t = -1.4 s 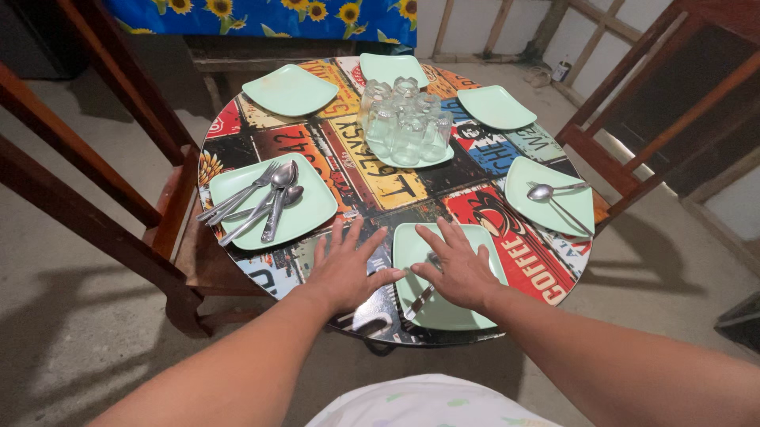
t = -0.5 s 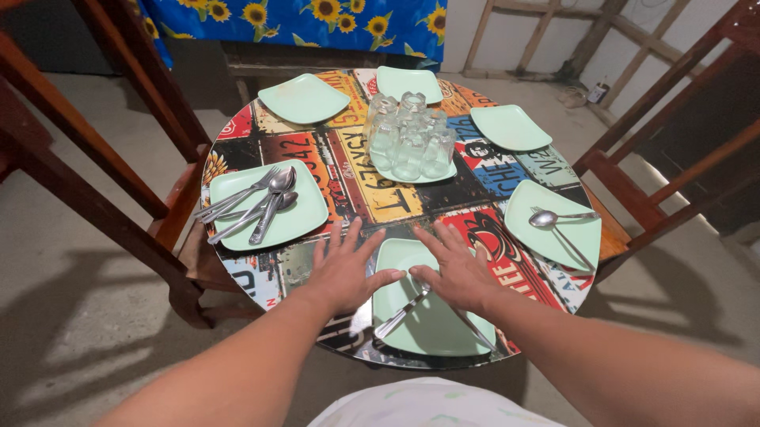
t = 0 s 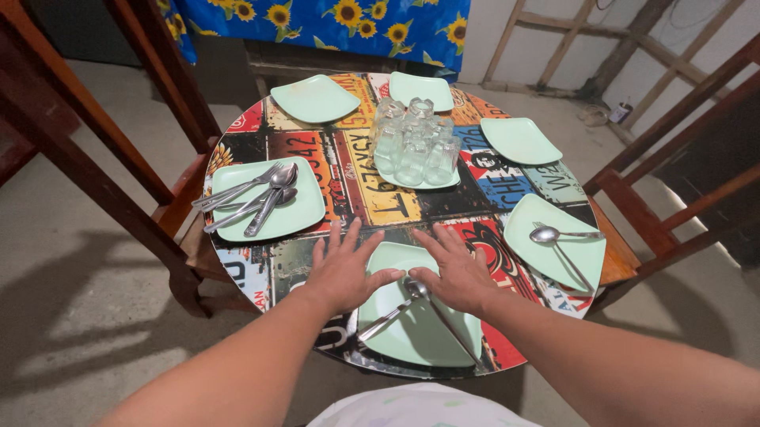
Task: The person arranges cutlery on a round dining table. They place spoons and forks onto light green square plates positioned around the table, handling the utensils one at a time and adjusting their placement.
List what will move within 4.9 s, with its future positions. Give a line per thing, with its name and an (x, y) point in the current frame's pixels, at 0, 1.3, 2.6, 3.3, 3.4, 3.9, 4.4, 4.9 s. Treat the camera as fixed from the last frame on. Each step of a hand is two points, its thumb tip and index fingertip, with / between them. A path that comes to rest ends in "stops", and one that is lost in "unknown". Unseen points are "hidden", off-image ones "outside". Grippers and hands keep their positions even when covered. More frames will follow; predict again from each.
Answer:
left hand: (399, 276)/(379, 232) (363, 251)/(345, 215) (278, 242)/(280, 204) (249, 241)/(257, 197) (247, 242)/(256, 200) (248, 236)/(254, 202) (266, 219)/(265, 192) (286, 219)/(279, 198)
right hand: (413, 275)/(416, 232) (381, 251)/(387, 213) (305, 246)/(320, 209) (274, 247)/(297, 206) (273, 248)/(297, 208) (275, 243)/(297, 204) (289, 221)/(307, 186) (312, 227)/(326, 192)

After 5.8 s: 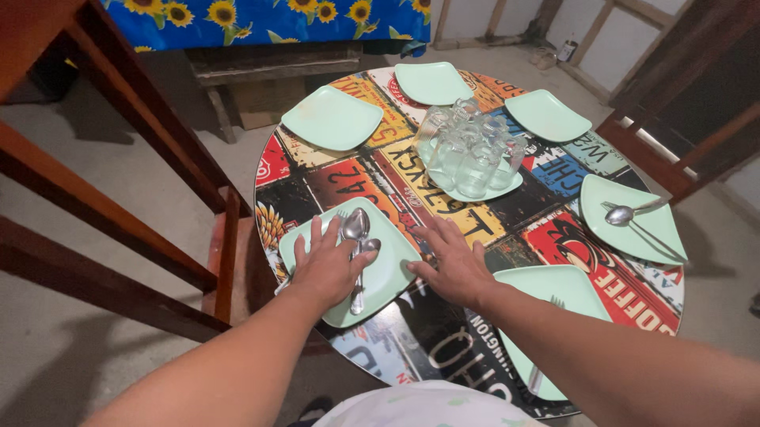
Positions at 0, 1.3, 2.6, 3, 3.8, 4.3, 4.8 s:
metal spoon: (353, 230) (353, 230) (353, 230) (353, 230) (353, 230) (353, 230) (342, 260)
left hand: (370, 259)/(355, 249) (332, 252)/(330, 241) (315, 262)/(322, 241) (310, 269)/(317, 250) (322, 268)/(324, 259) (338, 269)/(333, 263) (342, 265)/(337, 258)
right hand: (411, 270)/(416, 233) (382, 264)/(391, 251) (365, 274)/(366, 269) (359, 277)/(361, 273) (362, 279)/(362, 271) (373, 280)/(366, 258) (388, 277)/(385, 257)

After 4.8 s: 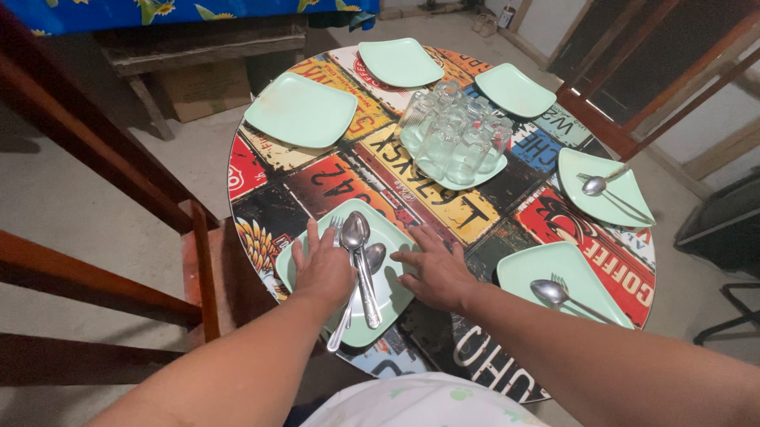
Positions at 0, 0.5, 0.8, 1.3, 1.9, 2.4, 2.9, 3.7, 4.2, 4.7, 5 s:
metal spoon: (353, 270) (357, 251) (361, 247) (360, 240) (347, 218) (339, 205) (332, 188) (319, 166) (312, 153) (307, 141) (303, 137)
left hand: (350, 274)/(342, 267) (355, 267)/(347, 263) (352, 267)/(348, 261) (349, 262)/(342, 247) (334, 237)/(329, 221) (324, 228)/(318, 212) (318, 209)/(317, 201) (307, 183)/(306, 178) (300, 171)/(302, 170) (295, 159)/(297, 158) (292, 157)/(292, 155)
right hand: (403, 282)/(395, 260) (412, 280)/(399, 257) (412, 279)/(396, 248) (408, 276)/(390, 238) (381, 250)/(370, 211) (370, 242)/(360, 199) (364, 227)/(357, 186) (348, 194)/(344, 158) (339, 186)/(335, 150) (332, 175)/(331, 140) (334, 170)/(330, 136)

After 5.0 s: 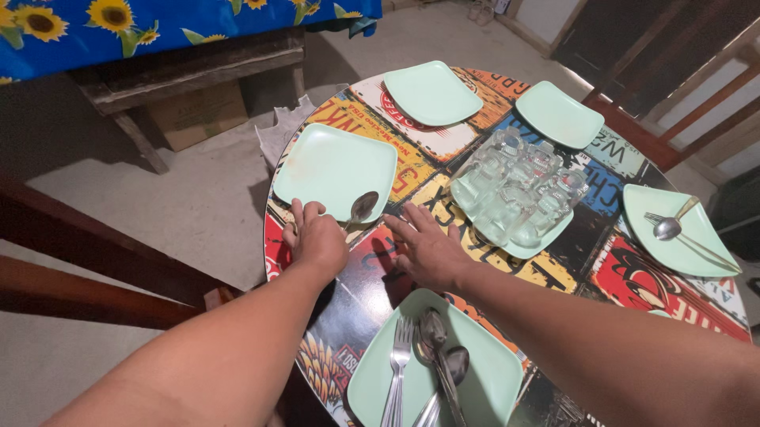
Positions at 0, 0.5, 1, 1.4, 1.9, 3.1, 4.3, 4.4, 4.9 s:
metal spoon: (353, 218) (351, 216) (348, 216) (344, 210) (341, 210) (336, 217) stops
left hand: (340, 242)/(338, 238) (340, 235)/(334, 230) (338, 227)/(331, 219) (335, 219)/(326, 213) (332, 217)/(329, 212) (353, 259)/(341, 243) (395, 334)/(383, 320) (399, 338)/(389, 329) (400, 366)/(395, 355)
right hand: (400, 263)/(387, 217) (396, 260)/(384, 216) (388, 257)/(380, 215) (385, 252)/(377, 212) (386, 255)/(380, 213) (405, 287)/(394, 239) (451, 340)/(437, 285) (455, 343)/(440, 288) (469, 357)/(451, 302)

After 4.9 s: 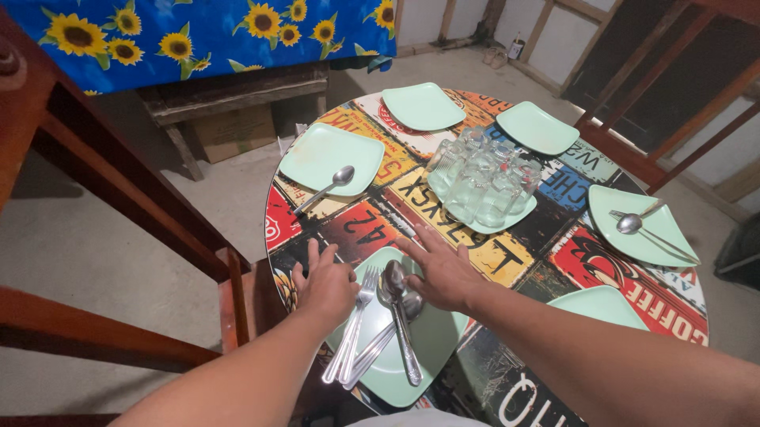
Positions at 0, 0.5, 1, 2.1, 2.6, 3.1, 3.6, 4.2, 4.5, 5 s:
metal fork: (354, 319) (354, 319) (362, 305) (362, 302) (365, 301) (353, 291) (351, 298) (352, 298) (353, 299) (354, 291)
left hand: (356, 291)/(354, 284) (361, 308)/(356, 303) (358, 319)/(357, 313) (358, 317)/(355, 315) (367, 317)/(357, 314) (363, 312)/(349, 301) (360, 318)/(345, 312) (360, 319)/(343, 312) (360, 319)/(342, 311) (359, 315)/(345, 304)
right hand: (409, 281)/(400, 240) (419, 293)/(407, 251) (424, 306)/(414, 263) (422, 306)/(417, 265) (423, 303)/(420, 263) (423, 305)/(418, 264) (422, 306)/(417, 266) (422, 305)/(417, 268) (420, 304)/(416, 266) (416, 300)/(408, 261)

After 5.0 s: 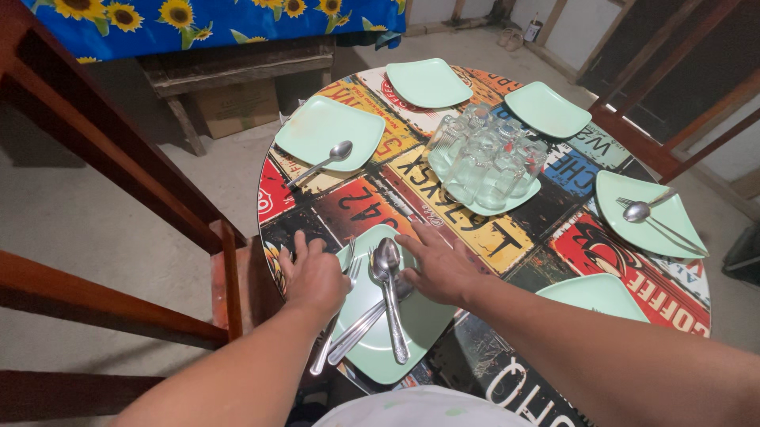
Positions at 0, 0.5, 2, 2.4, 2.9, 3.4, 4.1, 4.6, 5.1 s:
metal fork: (346, 267) (344, 246) (330, 193) (331, 174) (332, 158) (333, 151) (340, 155) stops
left hand: (348, 289)/(334, 277) (334, 266)/(333, 262) (318, 206)/(322, 200) (321, 192)/(320, 187) (319, 168)/(321, 167) (316, 159)/(323, 159) (326, 160)/(335, 153) (331, 153)/(345, 143) (324, 164)/(329, 166)
right hand: (405, 276)/(399, 237) (397, 263)/(392, 225) (373, 217)/(373, 182) (372, 207)/(373, 173) (370, 195)/(371, 165) (367, 191)/(367, 160) stops

